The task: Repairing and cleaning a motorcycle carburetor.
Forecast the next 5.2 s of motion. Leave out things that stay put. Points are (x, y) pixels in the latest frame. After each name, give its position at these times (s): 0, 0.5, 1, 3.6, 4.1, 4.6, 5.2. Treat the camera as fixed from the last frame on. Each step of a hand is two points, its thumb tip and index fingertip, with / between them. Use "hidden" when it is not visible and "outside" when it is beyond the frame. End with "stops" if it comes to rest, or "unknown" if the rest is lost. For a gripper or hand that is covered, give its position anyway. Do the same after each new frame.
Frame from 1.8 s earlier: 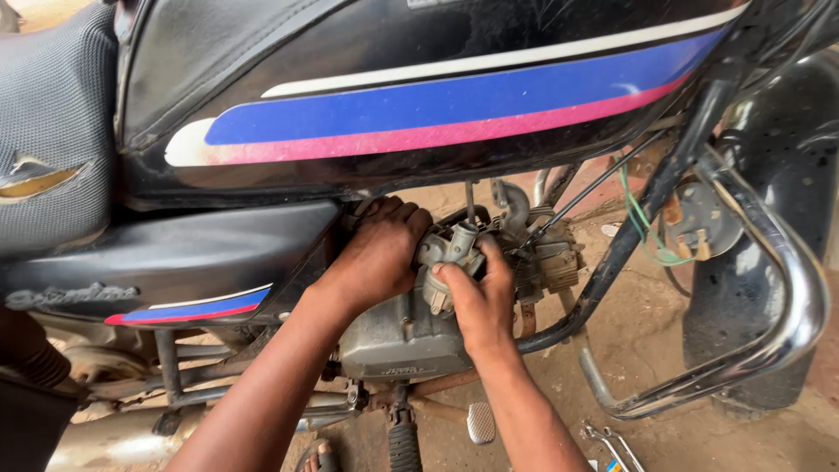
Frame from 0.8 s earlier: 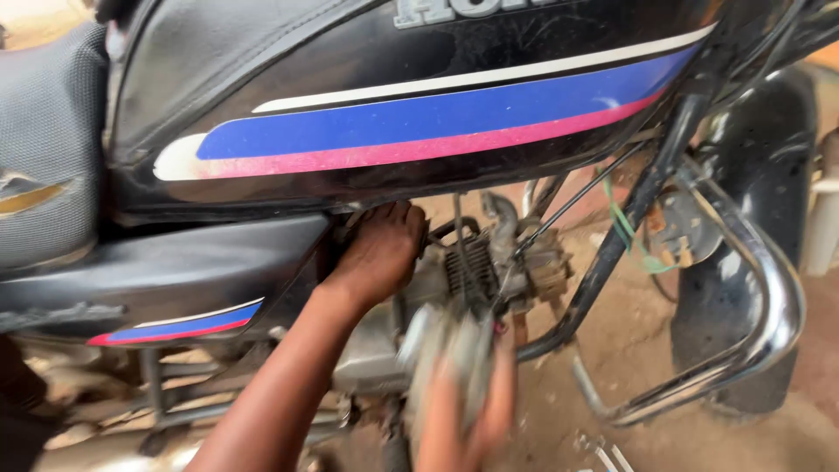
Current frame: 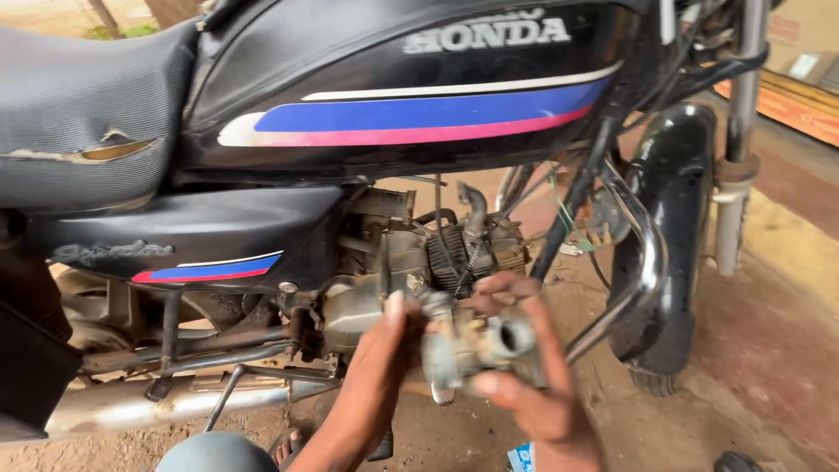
metal carburetor: (475, 347) (350, 348) (385, 354) (467, 425) (398, 382) (391, 374) (412, 348)
throttle cable with slide and needle: (482, 239) (482, 239) (472, 234) hidden hidden hidden (523, 233)
left hand: (398, 310)/(421, 302) (304, 303)/(354, 299) (342, 309)/(396, 320) (461, 375)/(489, 383) (386, 337)/(428, 354) (363, 303)/(409, 358) (381, 302)/(432, 342)
right hand: (489, 382)/(487, 281) (390, 352)/(407, 279) (486, 276)/(463, 267) unknown

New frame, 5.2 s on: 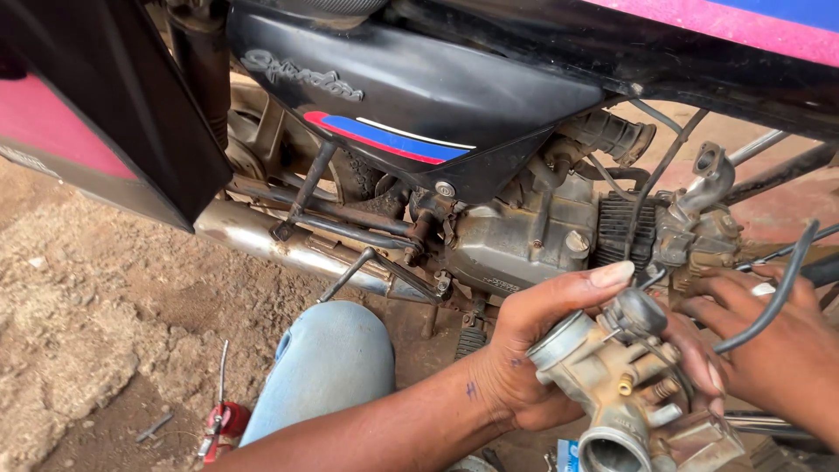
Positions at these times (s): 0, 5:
metal carburetor: (623, 380) (592, 348)
throttle cable with slide and needle: (741, 266) (678, 234)
left hand: (595, 293)/(660, 390) (550, 242)/(611, 272)
right hand: (691, 348)/(685, 305) outside

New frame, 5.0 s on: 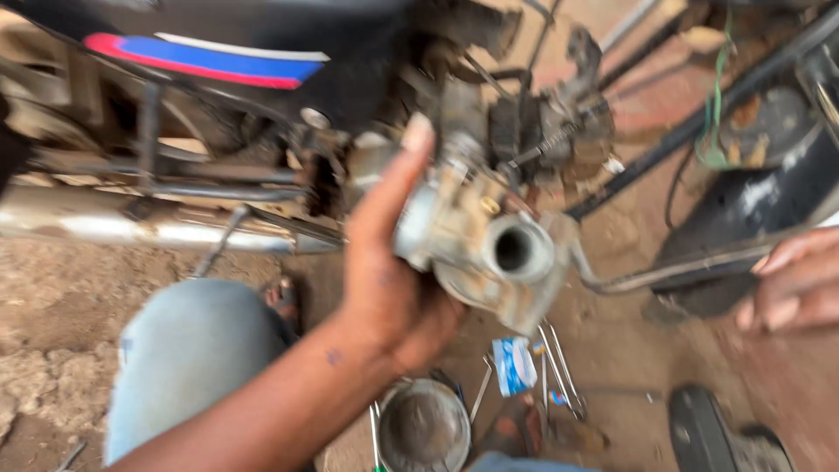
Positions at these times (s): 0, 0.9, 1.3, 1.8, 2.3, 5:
metal carburetor: (482, 243) (454, 289) (476, 272) (563, 355) (543, 336) (556, 354)
dark cleaning rag: hidden (624, 470) outside outside (556, 414) hidden
left hand: (417, 132)/(490, 156) (462, 180)/(509, 224) (481, 189)/(512, 191) (547, 210)/(577, 271) (525, 231)/(529, 276) (507, 191)/(586, 325)
right hand: (804, 321)/(786, 321) outside outside outside (563, 447)/(575, 393) unknown

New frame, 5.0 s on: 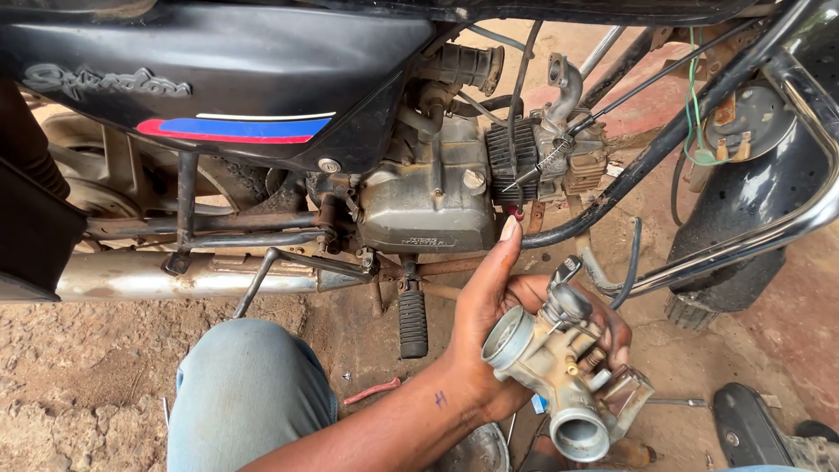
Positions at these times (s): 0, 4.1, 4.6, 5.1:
metal carburetor: (564, 367) (467, 389) (499, 402) (493, 426)
brownish plastic bottle: (627, 454) hidden hidden outside
left hand: (502, 223)/(587, 337) (430, 315)/(480, 359) (461, 317)/(509, 366) (458, 334)/(504, 390)

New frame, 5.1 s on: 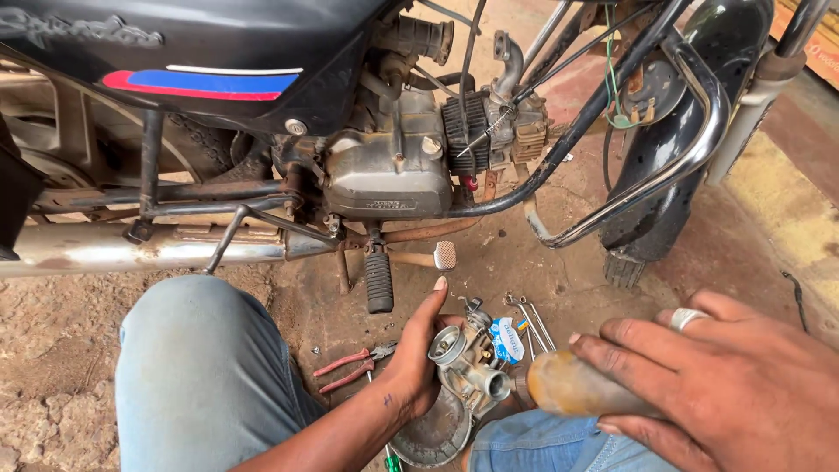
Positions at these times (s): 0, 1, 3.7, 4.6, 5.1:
metal carburetor: (469, 361) (463, 356) (468, 330) (473, 333) (477, 341)
brownish plastic bottle: (590, 387) (584, 422) hidden hidden hidden
left hand: (437, 284)/(477, 331) (432, 278)/(478, 327) (442, 258)/(489, 311) (441, 260)/(485, 305) (442, 267)/(488, 309)
right hand: (615, 432)/(584, 344) outside/(601, 388) unknown

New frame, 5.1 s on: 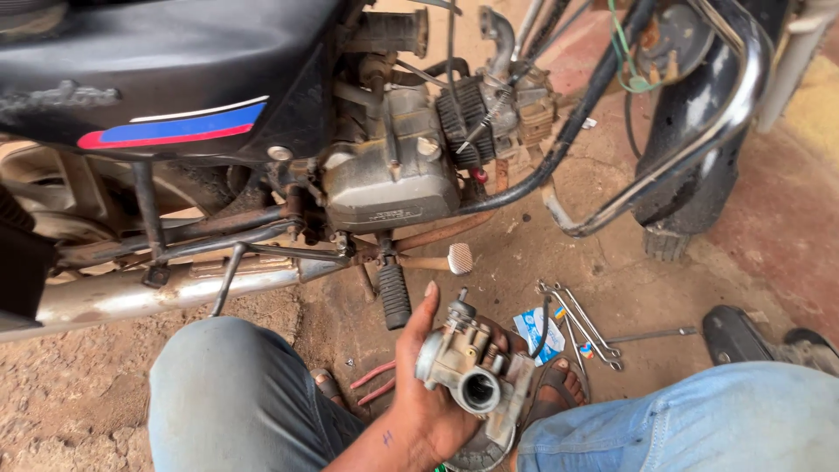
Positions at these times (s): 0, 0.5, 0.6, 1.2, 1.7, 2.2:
metal carburetor: (469, 370) (470, 372) (462, 370) (479, 386) (480, 388) (494, 394)
dark cleaning rag: hidden (574, 403) (538, 413) (588, 436) (575, 449) (591, 445)

